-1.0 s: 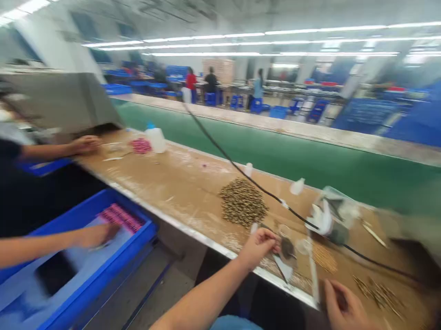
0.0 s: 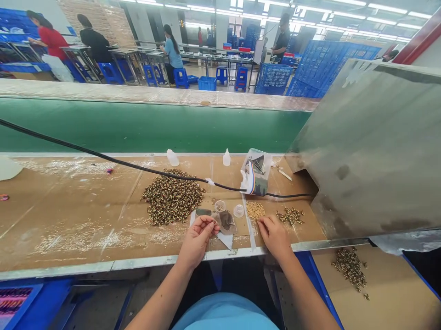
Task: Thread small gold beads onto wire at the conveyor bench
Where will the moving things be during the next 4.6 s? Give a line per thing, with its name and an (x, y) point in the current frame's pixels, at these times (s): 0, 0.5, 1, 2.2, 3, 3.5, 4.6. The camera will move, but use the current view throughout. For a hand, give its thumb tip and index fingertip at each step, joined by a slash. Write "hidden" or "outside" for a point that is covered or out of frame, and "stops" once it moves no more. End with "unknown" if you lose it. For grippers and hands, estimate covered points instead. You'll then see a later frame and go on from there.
small gold bead: hidden hidden hidden (232, 226) (234, 228) (236, 230) (238, 232)
thin wire pin: (218, 225) (232, 229) (231, 229) (229, 226) (232, 228) (234, 230) (236, 233)
left hand: (215, 224)/(212, 222) (233, 229)/(229, 229) (232, 228)/(228, 229) (233, 226)/(228, 227) (234, 229)/(231, 229) (236, 232)/(233, 231) (237, 236)/(236, 234)
right hand: (260, 220)/(256, 223) (264, 224)/(260, 226) (259, 223)/(259, 226) (241, 234)/(237, 233) (241, 233)/(237, 233) (242, 234)/(238, 235) (243, 234)/(241, 237)

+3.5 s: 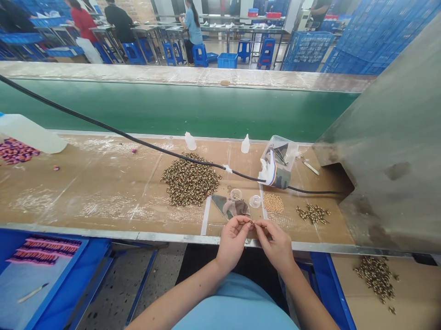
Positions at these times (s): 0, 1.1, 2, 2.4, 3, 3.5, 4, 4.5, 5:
small gold bead: (252, 221) (255, 224) (254, 224) (259, 224) (255, 229) (252, 228) (252, 228) (247, 226) (247, 230)
left hand: (253, 224)/(250, 222) (254, 227)/(252, 225) (254, 226)/(250, 224) (251, 223)/(247, 223) (242, 218)/(238, 217) (246, 221)/(241, 221) (247, 222)/(242, 222) (248, 227)/(243, 226) (249, 229)/(244, 227)
right hand: (259, 226)/(254, 226) (259, 227)/(257, 229) (260, 226)/(256, 229) (263, 222)/(260, 225) (259, 231)/(258, 236) (256, 229)/(255, 234) (256, 231)/(255, 235) (254, 228)/(251, 231) (253, 229)/(250, 232)

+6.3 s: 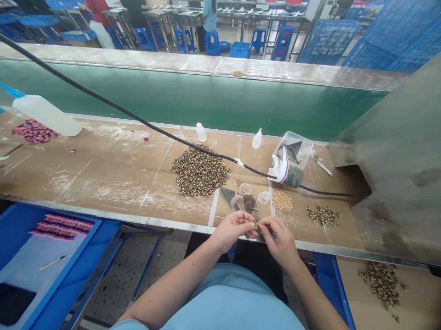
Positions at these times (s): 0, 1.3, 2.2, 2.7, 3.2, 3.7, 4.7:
thin glue applicator stick: hidden hidden (265, 195) (263, 196) (263, 202) (254, 219) (254, 218)
right hand: (263, 225)/(260, 229) (263, 223)/(260, 228) (268, 195)/(270, 200) (268, 196)/(269, 200) (268, 202)/(267, 205) (259, 219)/(257, 223) (256, 220)/(256, 225)

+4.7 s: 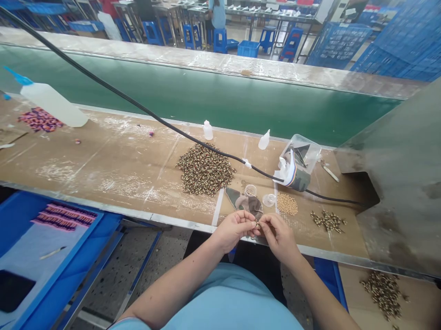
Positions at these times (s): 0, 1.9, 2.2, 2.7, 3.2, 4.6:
small gold bead: (258, 225) (256, 228) (261, 230) (263, 233) (261, 234) hidden
thin wire pin: (256, 224) (254, 227) (258, 229) (261, 232) (259, 234) (290, 188)
left hand: (260, 225)/(253, 221) (258, 232)/(255, 227) (258, 231)/(256, 230) (260, 234)/(259, 233) (255, 235)/(260, 236) (282, 192)/(292, 193)

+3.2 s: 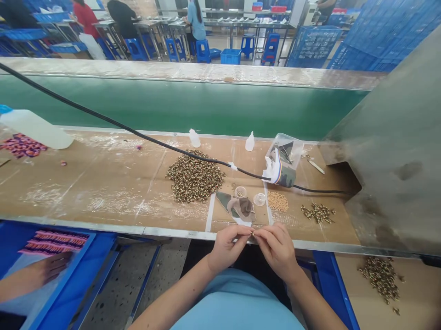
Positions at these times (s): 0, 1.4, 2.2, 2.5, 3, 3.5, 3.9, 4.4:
small gold bead: (252, 234) hidden (282, 175) (281, 172) hidden hidden hidden hidden
thin wire pin: (250, 234) (273, 186) (279, 175) (279, 173) hidden hidden hidden hidden
white-backed sandpaper piece: (276, 171) (276, 171) (260, 174) (269, 175) (265, 175) (269, 180) (270, 181) (275, 181)
left hand: (247, 236)/(251, 236) (266, 190)/(275, 190) (279, 177)/(277, 176) (284, 172)/(274, 172) (282, 177)/(280, 175) (271, 185)/(283, 183) (271, 189)/(288, 184) (270, 192)/(288, 187)
right hand: (258, 235)/(254, 234) (297, 177)/(297, 166) (291, 178)/(283, 171) (291, 175)/(283, 170) (289, 180)/(283, 174) (295, 179)/(287, 176) (295, 184)/(284, 178) (300, 185)/(288, 182)

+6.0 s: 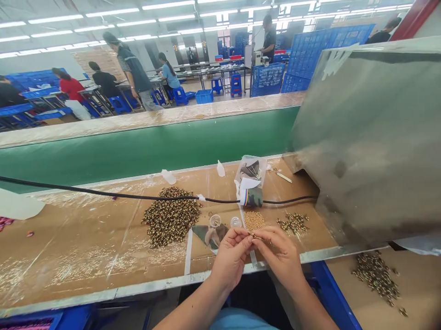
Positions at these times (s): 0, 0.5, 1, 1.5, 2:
small gold bead: (252, 235) (258, 251) (258, 262) hidden hidden
thin wire pin: (250, 236) (256, 251) (256, 264) (242, 277) (219, 267)
left hand: (253, 238)/(246, 235) (258, 255)/(250, 250) (260, 269)/(252, 258) (241, 278)/(238, 269) (215, 270)/(214, 261)
right hand: (257, 239)/(252, 235) (262, 254)/(258, 252) (263, 264)/(259, 264) (263, 241)/(260, 240) (286, 235)/(289, 230)

